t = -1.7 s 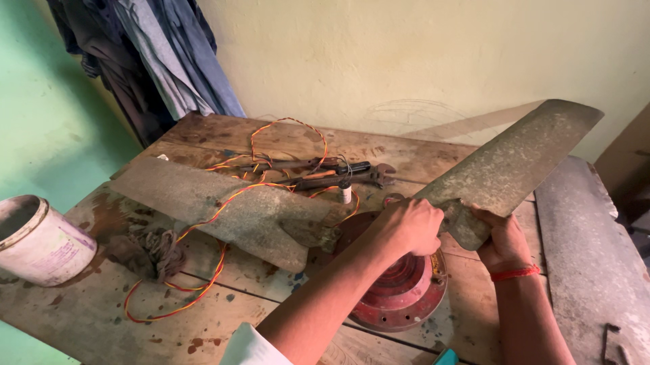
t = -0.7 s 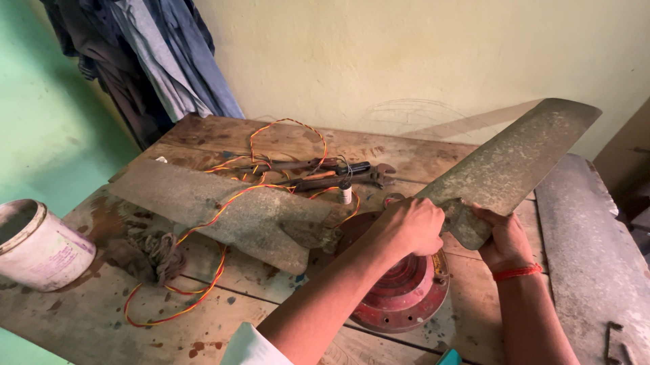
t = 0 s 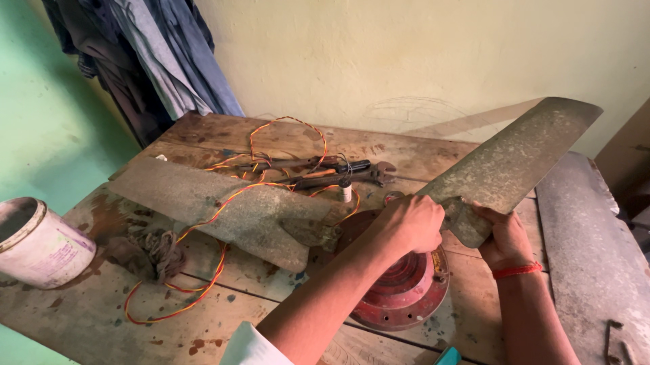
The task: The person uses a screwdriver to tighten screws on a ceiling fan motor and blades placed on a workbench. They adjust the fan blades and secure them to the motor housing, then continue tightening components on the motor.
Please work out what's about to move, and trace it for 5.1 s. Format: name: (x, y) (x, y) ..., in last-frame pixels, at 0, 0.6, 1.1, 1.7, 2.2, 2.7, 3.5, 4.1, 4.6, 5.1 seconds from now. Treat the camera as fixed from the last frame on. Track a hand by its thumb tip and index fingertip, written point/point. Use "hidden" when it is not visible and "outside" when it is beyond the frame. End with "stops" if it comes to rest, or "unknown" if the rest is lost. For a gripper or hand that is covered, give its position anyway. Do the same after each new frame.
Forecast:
left hand: (428, 235)/(420, 232) (425, 237)/(419, 233) (425, 238)/(418, 232) (438, 234)/(424, 227) (425, 235)/(419, 229) (428, 234)/(418, 228) (422, 237)/(416, 230) (425, 236)/(415, 231) (422, 227)/(420, 226) (421, 214)/(423, 204)

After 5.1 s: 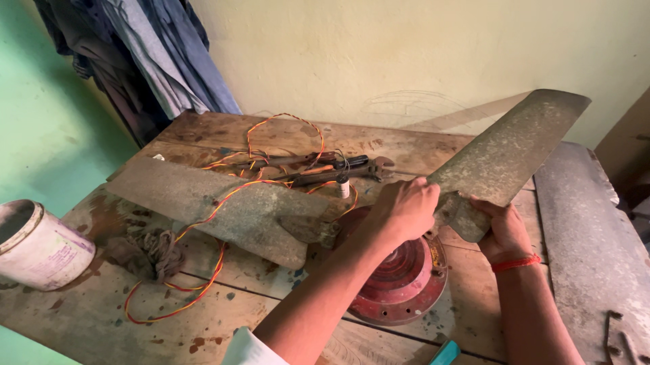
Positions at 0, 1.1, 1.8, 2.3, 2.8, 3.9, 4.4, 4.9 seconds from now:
grey metal fan blade with bracket: (506, 158) (561, 173) (593, 260) (585, 238) stops
left hand: (421, 208)/(423, 198) (473, 211)/(465, 200) (570, 318)/(542, 305) (543, 289)/(522, 269) (398, 231)/(389, 225) (399, 235)/(388, 231) stops
right hand: (476, 198)/(478, 184) (600, 196)/(579, 198) (634, 303)/(640, 312) (620, 303)/outside (426, 234)/(412, 219) (394, 228)/(374, 202) (406, 233)/(389, 209) (407, 202)/(393, 194)

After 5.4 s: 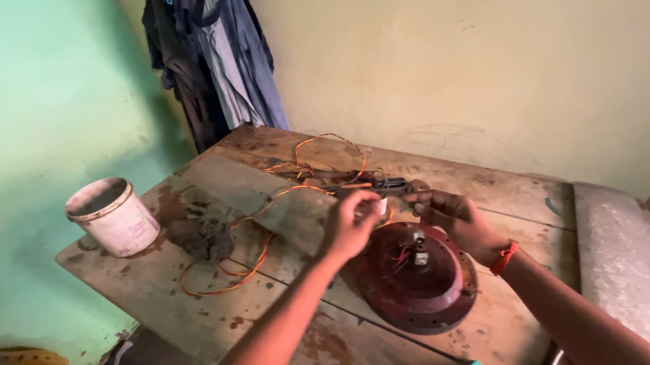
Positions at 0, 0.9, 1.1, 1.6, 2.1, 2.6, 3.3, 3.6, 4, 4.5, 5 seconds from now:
left hand: (382, 204)/(378, 200) (227, 197)/(228, 194) (190, 194)/(191, 191) (194, 207)/(198, 207) (188, 202)/(189, 198) (186, 202)/(186, 193) (285, 191)/(286, 185) (344, 224)/(345, 220) (371, 223)/(374, 218) (366, 218)/(367, 215) (351, 180)/(355, 180)
right hand: (421, 211)/(408, 203) (245, 204)/(244, 197) (228, 201)/(225, 197) (205, 209)/(203, 207) (196, 207)/(195, 190) (192, 207)/(186, 192) (306, 194)/(308, 180) (386, 206)/(387, 198) (462, 235)/(464, 230) (462, 262)/(464, 256) (461, 257)/(458, 249)

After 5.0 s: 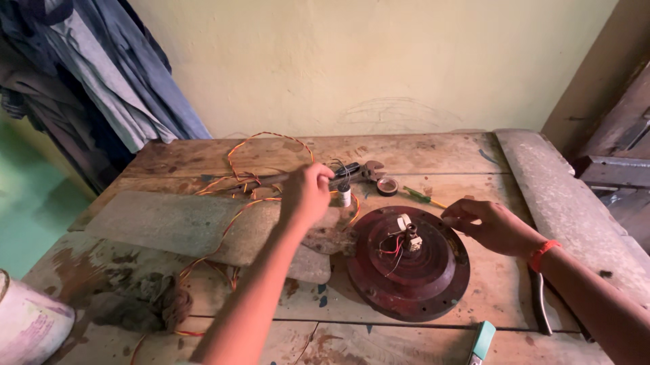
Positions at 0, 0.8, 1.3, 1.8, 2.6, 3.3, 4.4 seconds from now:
black-handled screwdriver with orange shaft: (333, 175) (333, 172) (287, 99) (327, 138) (333, 147) (341, 150) (345, 147)
left hand: (325, 176)/(328, 175) (326, 177)/(325, 174) (290, 108)/(277, 80) (331, 141)/(316, 106) (342, 135)/(335, 109) (352, 134)/(349, 129) (332, 43)/(337, 100)
right hand: (453, 224)/(446, 216) (432, 212)/(427, 203) (430, 209)/(422, 213) (429, 213)/(413, 206) stops

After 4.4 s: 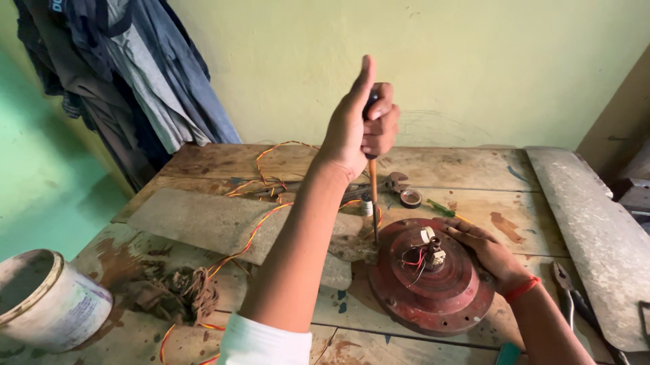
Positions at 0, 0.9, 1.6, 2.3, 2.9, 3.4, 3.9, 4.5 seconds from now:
black-handled screwdriver with orange shaft: (372, 162) (357, 181) (350, 158) (346, 169) (338, 187) (341, 192) stops
left hand: (364, 61)/(366, 116) (336, 83)/(345, 128) (341, 108)/(350, 98) (360, 114)/(330, 126) (320, 115)/(332, 138) (283, 132)/(333, 160) (271, 131)/(329, 167) (278, 130)/(333, 167)

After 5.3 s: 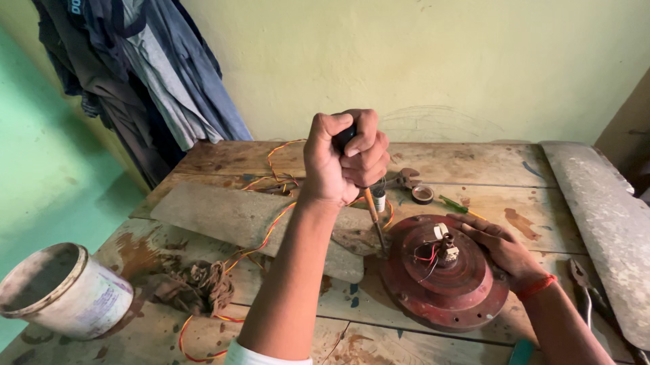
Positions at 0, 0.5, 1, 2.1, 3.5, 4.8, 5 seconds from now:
black-handled screwdriver with orange shaft: (364, 185) (353, 198) (364, 180) (369, 194) (374, 199) (343, 166) (346, 180)
left hand: (344, 115)/(345, 152) (313, 125)/(343, 140) (349, 120)/(370, 119) (380, 124)/(375, 138) (393, 141)/(356, 170) (361, 168)/(355, 160) (363, 177)/(360, 174)

